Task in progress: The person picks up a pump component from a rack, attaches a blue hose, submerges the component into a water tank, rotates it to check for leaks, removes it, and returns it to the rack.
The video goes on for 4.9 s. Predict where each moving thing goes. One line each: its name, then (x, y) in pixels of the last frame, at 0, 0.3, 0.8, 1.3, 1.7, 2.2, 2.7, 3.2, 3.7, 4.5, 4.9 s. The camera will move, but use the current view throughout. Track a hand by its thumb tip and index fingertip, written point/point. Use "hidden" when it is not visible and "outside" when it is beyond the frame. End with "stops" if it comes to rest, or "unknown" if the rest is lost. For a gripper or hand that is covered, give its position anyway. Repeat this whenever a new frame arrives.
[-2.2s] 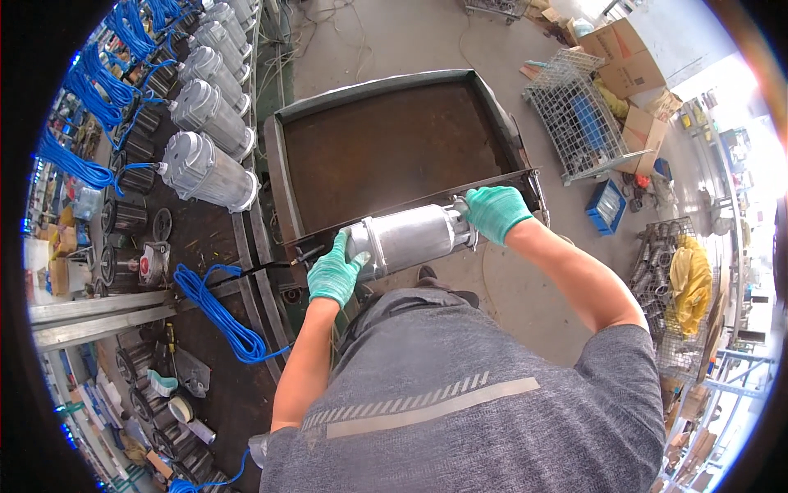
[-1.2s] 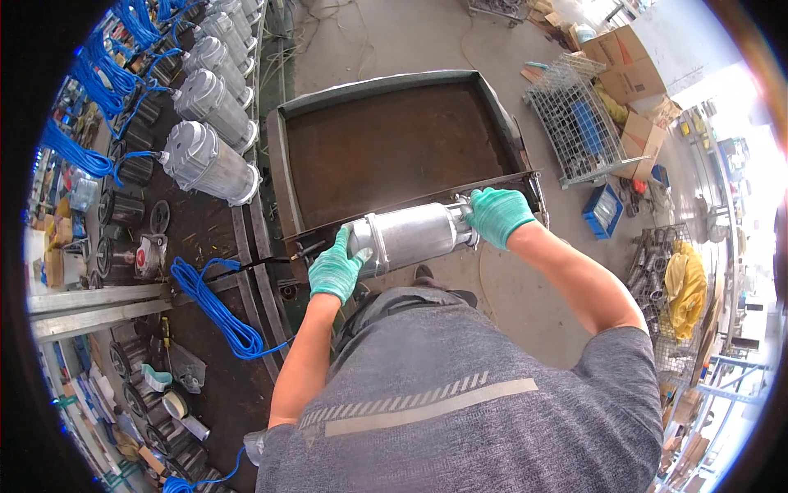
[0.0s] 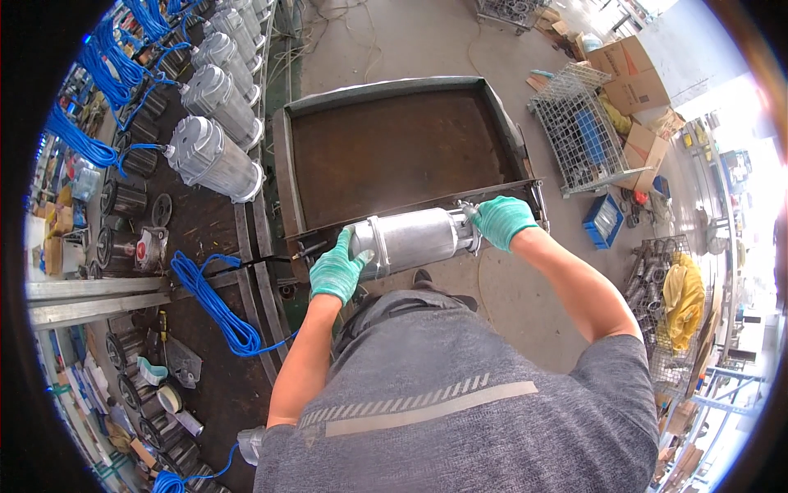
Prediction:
right hand: (471, 216)/(486, 217) (473, 224)/(475, 213) (469, 225)/(476, 214) (479, 222)/(466, 207) (462, 212)/(471, 206) (480, 231)/(459, 213) (452, 220)/(462, 217) (447, 217)/(436, 211) (456, 231)/(449, 218) (453, 213)/(453, 203) (453, 214)/(450, 207)

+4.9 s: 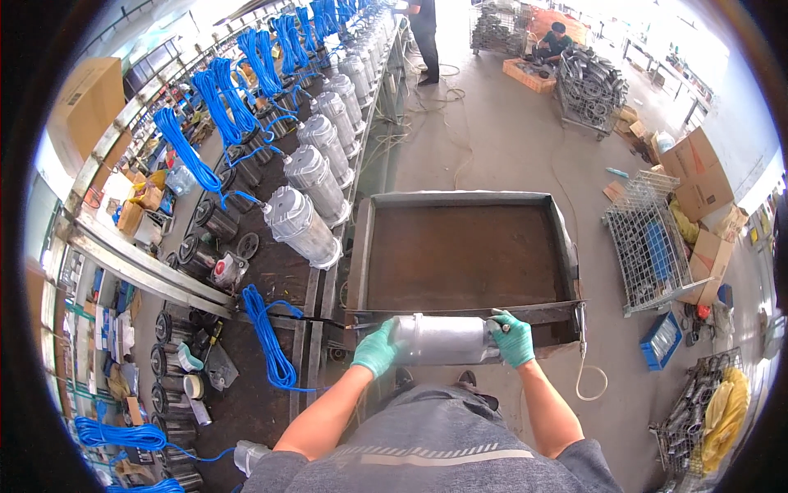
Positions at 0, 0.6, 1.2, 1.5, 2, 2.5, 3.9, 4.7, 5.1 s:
metal air tool with pale hose: (581, 324) (581, 324) (582, 319) (576, 314) (528, 316) (504, 316) (502, 315) (514, 319) (582, 320)
left hand: (407, 343)/(394, 318) (403, 345)/(390, 319) (393, 345)/(386, 318) (390, 346)/(382, 320) (403, 344)/(390, 317) (408, 344)/(394, 318) (408, 346)/(394, 321) (401, 345)/(392, 320) (402, 345)/(392, 318)
right hand: (490, 325)/(490, 318) (488, 319)/(489, 314) (569, 326)/(582, 319) (570, 321)/(586, 316) (527, 319)/(532, 310) (505, 321)/(512, 315) (506, 318)/(512, 314) (516, 325)/(521, 313) (581, 325)/(586, 323)

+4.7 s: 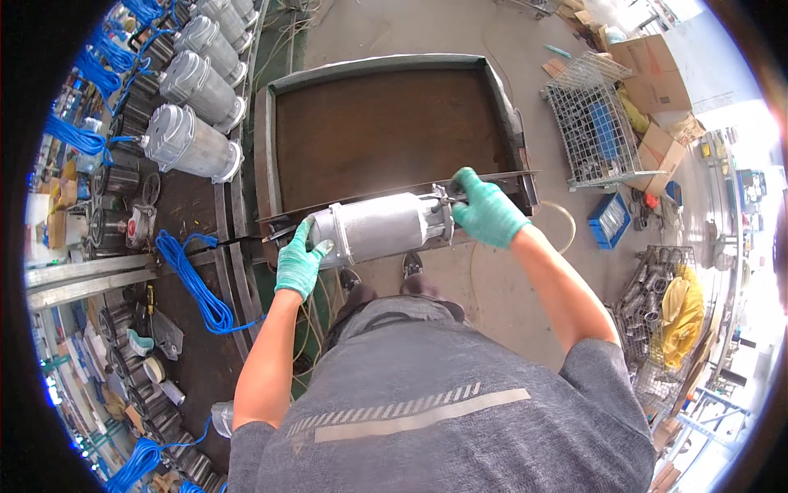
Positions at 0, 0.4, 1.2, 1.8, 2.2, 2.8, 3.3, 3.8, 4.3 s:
silver cylindrical pump: (377, 228) (378, 228) (380, 225) (390, 221) (384, 223) (385, 222) (390, 221) (403, 216) (387, 222)
metal air tool with pale hose: (457, 197) (533, 195) stops
left hand: (327, 246)/(311, 219) (328, 246)/(310, 217) (287, 236)/(277, 225) (285, 235)/(279, 228) (295, 246)/(296, 247) (302, 233)/(303, 236) (313, 245)/(308, 226) (314, 251)/(310, 230) (313, 246)/(314, 232)
right hand: (460, 204)/(463, 189) (531, 200)/(537, 198) (444, 208)/(449, 176) (445, 190)/(450, 180) (451, 188)/(458, 180) stops

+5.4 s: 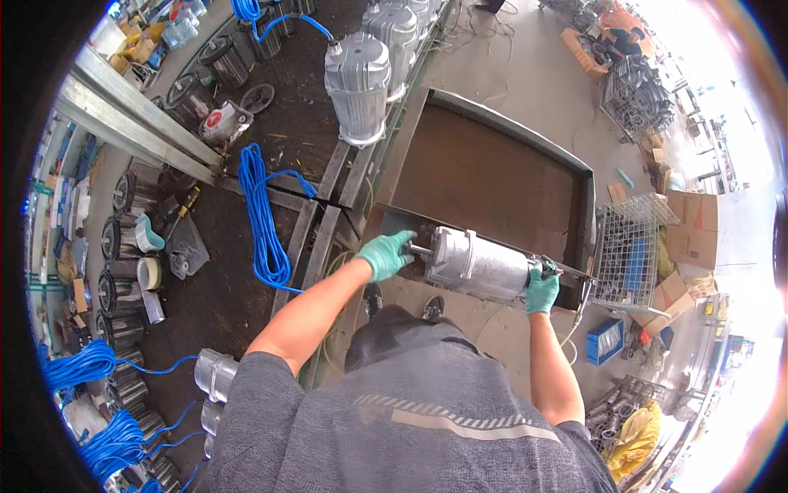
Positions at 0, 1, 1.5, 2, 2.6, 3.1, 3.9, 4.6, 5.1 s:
silver cylindrical pump: (481, 266) (470, 266) (469, 266) (469, 266) (468, 267) (459, 259) (479, 268) (489, 271) (479, 267)
metal air tool with pale hose: (585, 293) (585, 293) (585, 293) (585, 293) (585, 293) (585, 293) (583, 297) (386, 257) (379, 256)
left hand: (409, 257)/(411, 232) (410, 232)/(401, 256) (403, 260)/(394, 249) (407, 251)/(393, 259) (405, 257)/(404, 250) (390, 243)/(387, 226) (435, 280)/(435, 261) (364, 227)/(377, 231) (373, 229)/(377, 240)
right hand: (536, 262)/(541, 257) (529, 263)/(537, 257) (529, 264)/(538, 257) (528, 263)/(537, 257) (528, 266)/(536, 260) (518, 272)/(529, 257) (568, 310)/(567, 309) (527, 299)/(541, 287) (530, 272)/(541, 256)

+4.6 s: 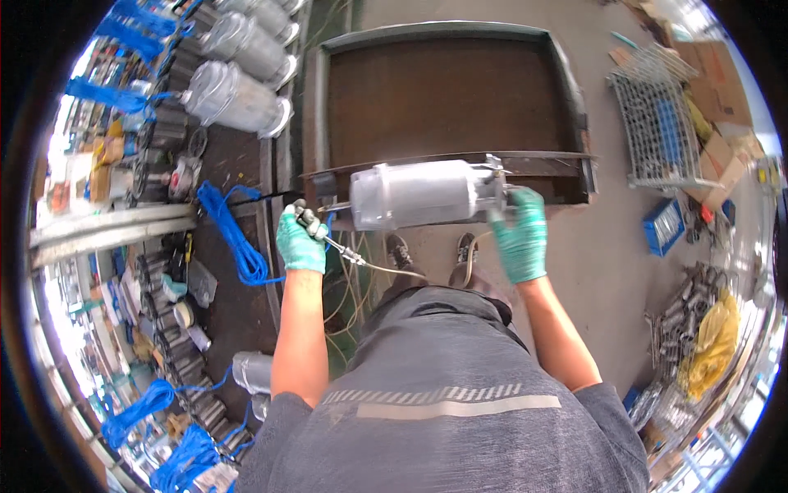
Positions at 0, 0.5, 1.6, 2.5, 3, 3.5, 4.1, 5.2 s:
metal air tool with pale hose: (311, 223) (323, 220) (324, 217) (310, 219) (484, 217) (518, 176) (496, 170) (593, 187)
left hand: (290, 204)/(302, 203) (318, 197)/(325, 205) (325, 198)/(331, 207) (303, 193)/(311, 198) (468, 179)/(479, 173) (436, 221)/(422, 159) (438, 223)/(422, 163) (433, 223)/(416, 162)
right hand: (488, 212)/(503, 192) (491, 176)/(500, 152) (498, 180)/(488, 166) (488, 180)/(489, 158) (478, 242)/(490, 197) (516, 174)/(518, 160) (494, 171)/(502, 163) (588, 193)/(594, 193)

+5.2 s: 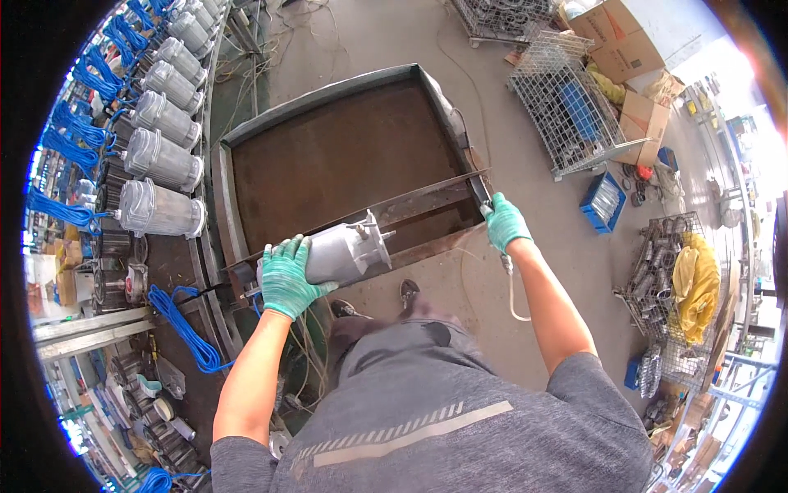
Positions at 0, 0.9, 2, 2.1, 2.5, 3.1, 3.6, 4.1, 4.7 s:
silver cylindrical pump: (327, 256) (313, 265) (321, 178) (326, 181) (328, 185) stops
coiled blue cable: (185, 330) (185, 330) (179, 301) (185, 293) (192, 291) (194, 290) (193, 290) stops
metal air tool with pale hose: (485, 200) (446, 198) (446, 198) (446, 198) (446, 198) (446, 198) (446, 198) (446, 198) hidden
left hand: (334, 288)/(304, 238) (248, 313)/(242, 313) (244, 230)/(245, 238) (259, 223)/(258, 230) (265, 219)/(264, 229) (269, 226)/(265, 237) (268, 226)/(264, 238) (266, 226)/(262, 238) (263, 228)/(257, 240)
right hand: (483, 207)/(491, 205) (369, 227)/(365, 207) (361, 138)/(356, 144) (361, 147)/(354, 152) (364, 165)/(355, 162) (376, 166)/(367, 162) (369, 174)/(369, 167) (427, 152)/(433, 150) (431, 150)/(442, 159)

